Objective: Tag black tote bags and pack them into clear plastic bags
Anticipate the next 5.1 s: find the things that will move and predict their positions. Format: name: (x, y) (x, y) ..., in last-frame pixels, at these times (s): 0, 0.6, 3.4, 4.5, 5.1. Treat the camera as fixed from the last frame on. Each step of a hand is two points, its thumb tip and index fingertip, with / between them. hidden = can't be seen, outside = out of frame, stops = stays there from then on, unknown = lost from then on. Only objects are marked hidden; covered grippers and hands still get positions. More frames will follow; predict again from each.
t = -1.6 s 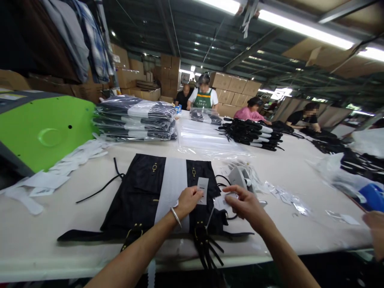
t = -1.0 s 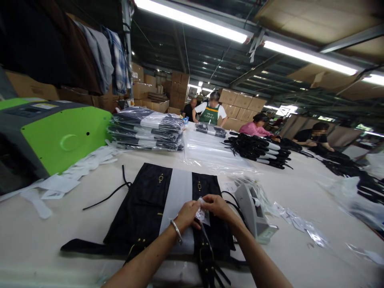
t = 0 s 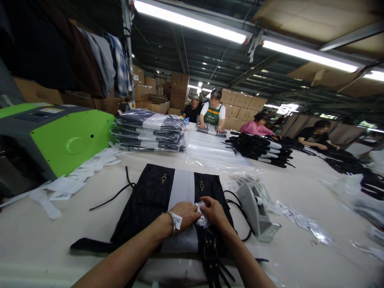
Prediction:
large clear plastic bag: hidden hidden (223, 141) (153, 203) (167, 194)
small clear plastic sleeve: (201, 213) (193, 215) hidden hidden hidden
white barcode sticker: (176, 221) (159, 235) hidden (102, 157) (151, 152)
left hand: (194, 216)/(197, 221) (190, 234)/(193, 230) unknown
right hand: (204, 208)/(201, 200) (201, 197)/(199, 201) (202, 107)/(206, 107) (203, 205)/(199, 189) (172, 263)/(167, 243)

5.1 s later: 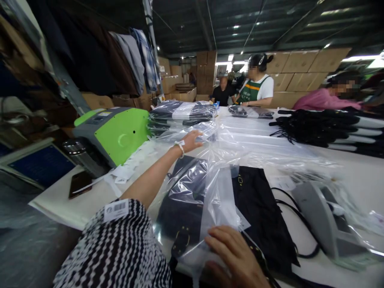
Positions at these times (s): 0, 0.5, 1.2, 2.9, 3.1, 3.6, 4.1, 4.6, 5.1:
black tote bag with white paper band: (222, 210) (222, 210) (222, 210) (222, 210) (222, 210) (222, 210) (222, 210) (222, 210) (213, 162)
large clear plastic bag: (201, 188) (200, 190) (217, 198) (218, 191) (220, 192) (231, 146) (218, 105) (212, 136) (211, 141)
white barcode sticker: (181, 144) (66, 282) (180, 242) hidden hidden hidden hidden (171, 166) hidden
left hand: (200, 144)/(201, 134) (128, 227)/(132, 213) (213, 226)/(214, 225) unknown
right hand: (211, 262)/(205, 241) (181, 249)/(175, 246) (260, 260)/(251, 238) (228, 222)/(230, 216) (313, 231)/(290, 223) unknown

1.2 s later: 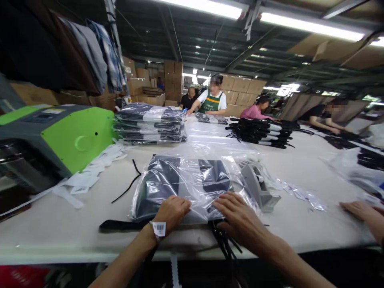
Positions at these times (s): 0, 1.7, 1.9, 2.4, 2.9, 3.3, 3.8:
black tote bag with white paper band: (187, 188) (187, 188) (187, 188) (187, 188) (187, 188) (187, 188) (184, 156)
large clear plastic bag: (189, 184) (190, 179) (191, 179) (197, 141) (186, 110) (182, 137) (182, 141)
white barcode sticker: (159, 229) hidden hidden hidden hidden (144, 167) hidden
right hand: (220, 217)/(214, 205) (199, 201)/(200, 196) (248, 191)/(237, 190) unknown

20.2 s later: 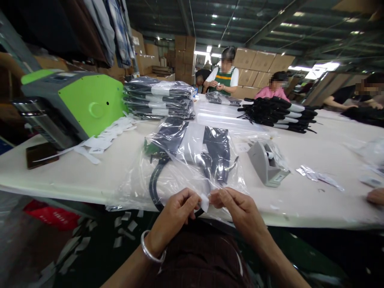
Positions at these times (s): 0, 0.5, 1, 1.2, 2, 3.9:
white barcode sticker: (204, 202) (204, 202) (167, 226) (138, 242) (177, 151) (180, 121)
left hand: (198, 194)/(200, 202) (204, 206)/(203, 208) (165, 234)/(161, 235) (142, 240)/(146, 239) (172, 156)/(174, 159) unknown
right hand: (220, 191)/(212, 200) (220, 190)/(212, 199) (209, 259)/(194, 224) (194, 232)/(182, 230) (182, 152)/(183, 156) (180, 122)/(181, 125)

